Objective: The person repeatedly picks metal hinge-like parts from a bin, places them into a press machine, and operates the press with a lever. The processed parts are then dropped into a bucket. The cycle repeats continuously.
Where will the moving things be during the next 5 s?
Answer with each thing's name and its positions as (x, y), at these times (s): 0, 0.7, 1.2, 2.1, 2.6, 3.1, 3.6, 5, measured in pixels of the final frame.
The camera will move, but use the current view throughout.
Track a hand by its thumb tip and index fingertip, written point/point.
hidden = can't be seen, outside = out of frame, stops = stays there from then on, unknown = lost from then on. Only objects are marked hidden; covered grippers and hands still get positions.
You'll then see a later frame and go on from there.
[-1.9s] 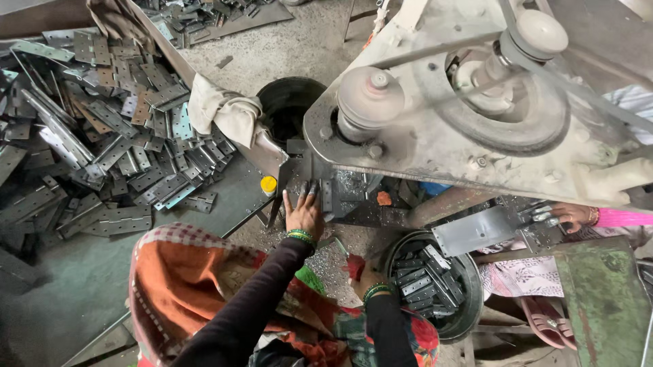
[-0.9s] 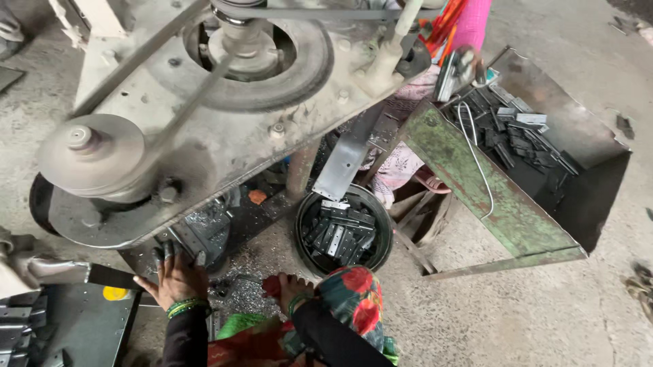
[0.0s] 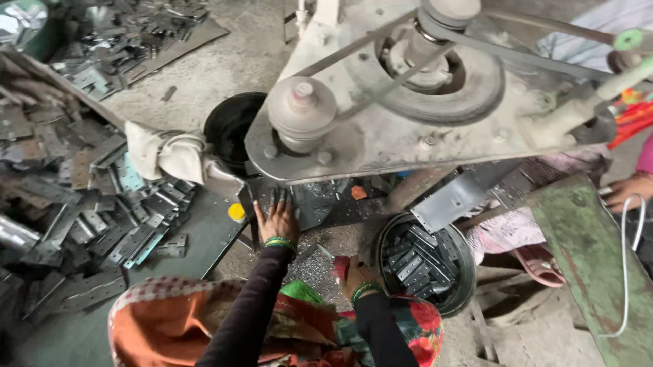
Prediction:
dark steel hinge: (284, 199) (282, 189) (277, 184) hidden hidden hidden hidden hidden
grey steel hinge: hidden hidden hidden hidden hidden hidden (170, 229) (296, 203)
left hand: (291, 215)/(288, 193) (291, 202)/(288, 179) (300, 199)/(291, 184) (132, 152)/(131, 137) (145, 186)/(138, 165) (183, 224)/(168, 205) (178, 228)/(175, 220) (299, 220)/(295, 201)

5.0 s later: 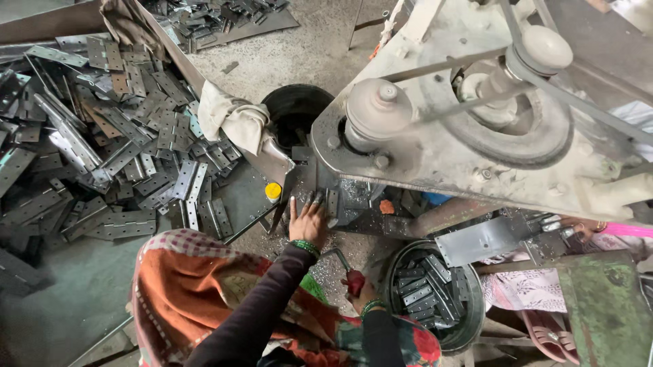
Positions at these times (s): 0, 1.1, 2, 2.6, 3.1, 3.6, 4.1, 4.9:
grey steel hinge: (326, 202) (325, 196) (325, 189) (325, 185) (323, 179) (319, 173) (318, 166) hidden
left hand: (325, 218)/(326, 199) (325, 216)/(322, 197) (322, 209)/(325, 193) (324, 199)/(326, 183) (324, 192)/(326, 175) (322, 188)/(325, 173) (323, 184)/(329, 170) (334, 225)/(337, 216)

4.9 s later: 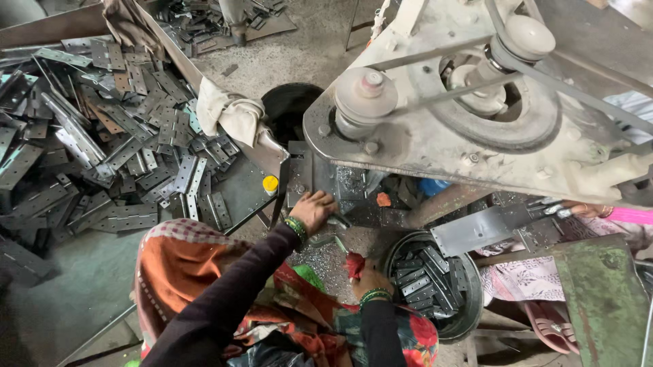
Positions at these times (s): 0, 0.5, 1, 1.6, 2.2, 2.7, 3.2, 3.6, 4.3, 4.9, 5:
grey steel hinge: (336, 216) (323, 195) (322, 187) (322, 185) (322, 188) (322, 180) (323, 191) (324, 190) (322, 186) (318, 171) (315, 167)
left hand: (330, 216)/(333, 208) (330, 220)/(321, 194) (327, 201)/(321, 181) (326, 206)/(322, 188) (324, 207)/(323, 192) (319, 197)/(322, 181) (321, 210)/(321, 191) (318, 209)/(320, 188) (320, 203)/(322, 183) (326, 191)/(325, 180) (330, 188)/(326, 169)
right hand: (352, 281)/(362, 274) (353, 280)/(367, 264) (342, 279)/(359, 265) (343, 273)/(357, 269) (343, 282)/(363, 267) (343, 279)/(364, 266) (356, 277)/(374, 262) (351, 281)/(367, 265) stops

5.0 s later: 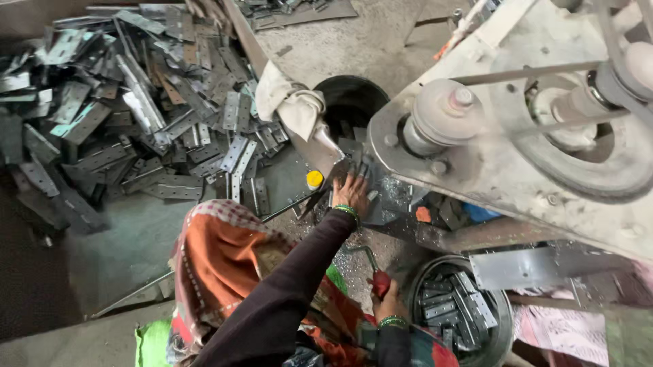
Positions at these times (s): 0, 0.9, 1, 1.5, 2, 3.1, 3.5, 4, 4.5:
shiny steel hinge: (239, 156) (230, 158) (230, 157) (357, 214) (372, 208) (371, 192) stops
left hand: (373, 194)/(371, 174) (243, 157)/(235, 146) (239, 156)/(234, 147) (350, 206)/(361, 199) (375, 223)/(365, 194) (371, 215)/(364, 188) (361, 216)/(362, 195) (357, 217)/(362, 199) (357, 222)/(362, 198)
right hand: (371, 295)/(392, 281) (371, 296)/(389, 281) (371, 297)/(388, 282) (370, 295)/(385, 277) (371, 298)/(389, 281) (372, 294)/(393, 284) (379, 292)/(399, 282) (367, 283)/(393, 272) (364, 284)/(386, 274)

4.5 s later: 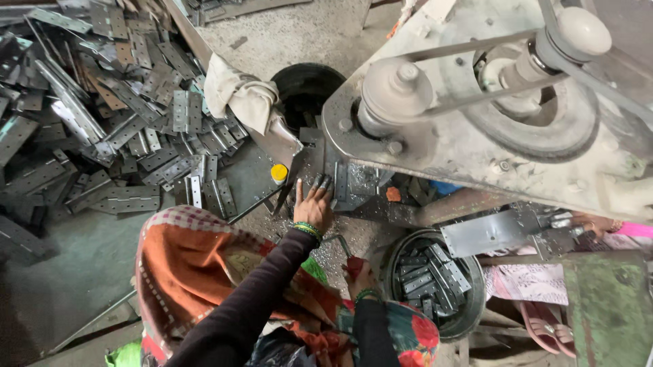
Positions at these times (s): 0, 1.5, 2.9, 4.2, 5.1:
shiny steel hinge: (335, 180) (331, 165) hidden hidden hidden
grey steel hinge: hidden hidden (339, 200) (337, 183) (334, 180)
left hand: (328, 209)/(330, 186) (327, 181)/(333, 161) (325, 224)/(331, 197) (334, 201)/(334, 171) (330, 202)/(332, 182)
right hand: (343, 270)/(363, 257) (359, 271)/(376, 259) (357, 278)/(372, 261) (357, 271)/(377, 257) (348, 275)/(366, 260)

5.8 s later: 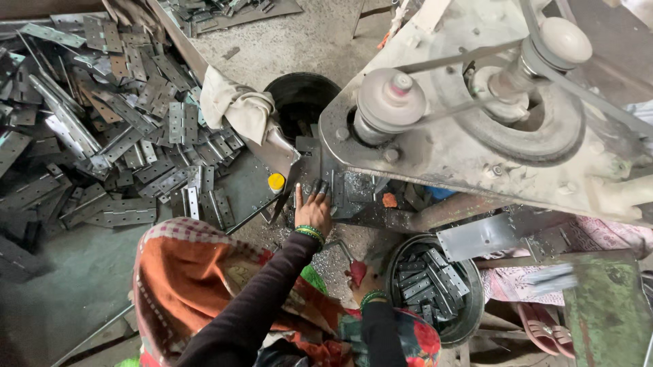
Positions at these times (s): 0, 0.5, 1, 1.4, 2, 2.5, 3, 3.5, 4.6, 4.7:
grey steel hinge: (330, 188) (331, 183) (329, 175) (326, 173) (325, 176) (327, 177) hidden hidden hidden hidden
steel hinge with one bright leaf: (190, 203) (190, 203) (190, 203) (190, 203) (190, 203) (190, 203) (190, 203) (194, 175) (207, 190) (208, 194)
left hand: (324, 208)/(327, 190) (325, 210)/(327, 190) (325, 189)/(330, 168) (325, 186)/(328, 169) (328, 194)/(327, 179) (329, 193)/(331, 182) (303, 216)/(313, 199) (217, 183)/(217, 176) (206, 187)/(206, 182) (209, 193)/(209, 185)

